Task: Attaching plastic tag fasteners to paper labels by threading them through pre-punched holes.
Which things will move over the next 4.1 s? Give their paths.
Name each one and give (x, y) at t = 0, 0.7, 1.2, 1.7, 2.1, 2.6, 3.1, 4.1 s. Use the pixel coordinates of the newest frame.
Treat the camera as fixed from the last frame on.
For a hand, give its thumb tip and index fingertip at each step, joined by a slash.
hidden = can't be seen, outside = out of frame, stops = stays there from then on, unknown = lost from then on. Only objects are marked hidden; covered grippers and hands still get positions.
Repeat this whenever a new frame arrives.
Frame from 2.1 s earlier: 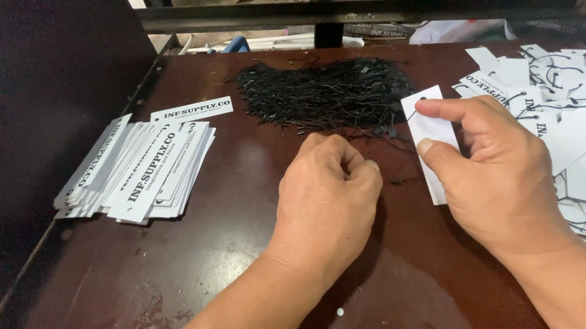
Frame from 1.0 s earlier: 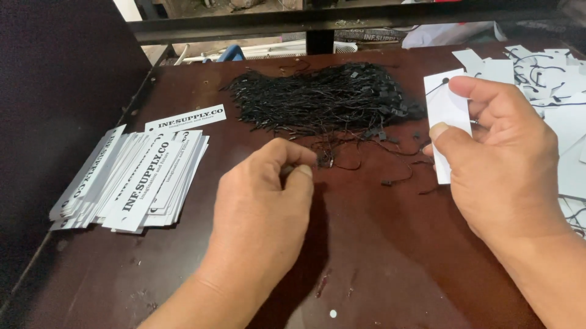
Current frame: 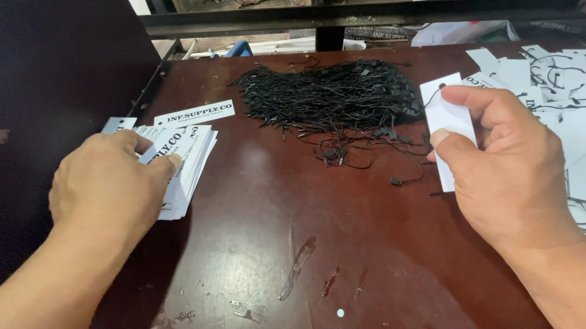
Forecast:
white paper tag with black string: (451, 126) (576, 110) (540, 136) stops
left hand: (174, 161)/(149, 149) (156, 158)/(143, 158) (177, 154)/(148, 136) (374, 181)/(366, 181) (357, 162)/(361, 154) (340, 155)/(353, 148) (345, 156)/(357, 155) (368, 167)/(371, 164)
right hand: (446, 138)/(443, 101) (561, 111)/(582, 72) (442, 169)/(431, 147) (397, 177)/(372, 155) (484, 113)/(478, 97) (433, 183)/(418, 168) (393, 168)/(400, 168) (389, 172)/(395, 175)

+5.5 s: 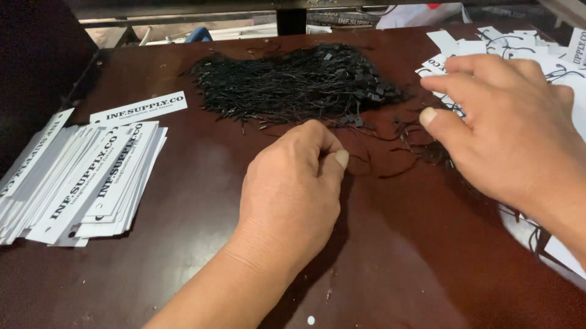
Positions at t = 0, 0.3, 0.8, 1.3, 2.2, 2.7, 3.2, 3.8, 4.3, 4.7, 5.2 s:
left hand: (335, 158)/(331, 167) (324, 145)/(326, 158) (317, 137)/(320, 153) (319, 140)/(322, 154) (322, 141)/(328, 158) (325, 143)/(329, 160) (329, 146)/(331, 160) (331, 148)/(331, 164) (332, 147)/(333, 164) (338, 148)/(336, 163) (340, 152)/(341, 166)
right hand: (432, 117)/(425, 92) (469, 132)/(446, 110) (482, 121)/(462, 98) (445, 126)/(430, 97) (478, 139)/(473, 144) (511, 150)/(497, 147) (529, 99)/(520, 79) (495, 124)/(481, 116) (525, 82)/(502, 73) (362, 149)/(349, 139) (356, 156)/(361, 164)

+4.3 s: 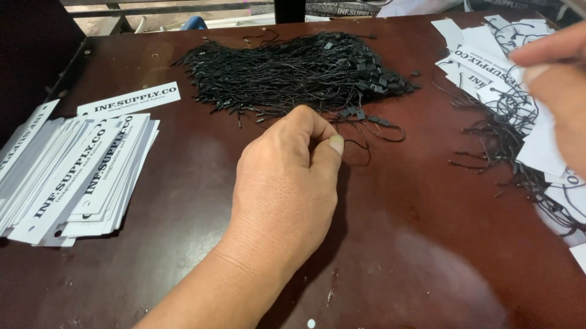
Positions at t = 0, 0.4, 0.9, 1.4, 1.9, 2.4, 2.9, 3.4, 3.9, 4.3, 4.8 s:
black string tag fastener: hidden hidden (352, 143) (367, 138) (358, 147) (370, 148) (422, 96) (368, 122) (356, 153) (360, 171) (364, 192)
left hand: (329, 138)/(330, 157) (336, 140)/(334, 156) (338, 143)/(339, 159) (344, 147)/(351, 129) (353, 153)/(362, 119) (369, 156)/(367, 135) (345, 136)/(348, 152) (307, 129)/(328, 123) (354, 133)/(357, 96) (353, 140)/(360, 99) (352, 145)/(352, 172)
right hand: (534, 69)/(510, 60) (361, 141)/(348, 130) (355, 148)/(361, 157) (374, 127)/(373, 137) (366, 140)/(369, 161) (373, 133)/(383, 164) (497, 27)/(502, 34) (438, 139)/(416, 135) (354, 163)/(339, 165) (346, 165)/(351, 175) (357, 145)/(359, 160)

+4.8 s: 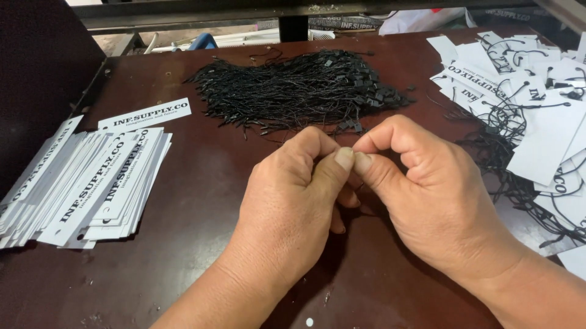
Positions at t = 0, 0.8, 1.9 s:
left hand: (347, 156)/(346, 180) (303, 152)/(295, 159) (72, 164)/(65, 172)
right hand: (352, 156)/(355, 169) (356, 168)/(358, 174) (360, 169)/(363, 180)

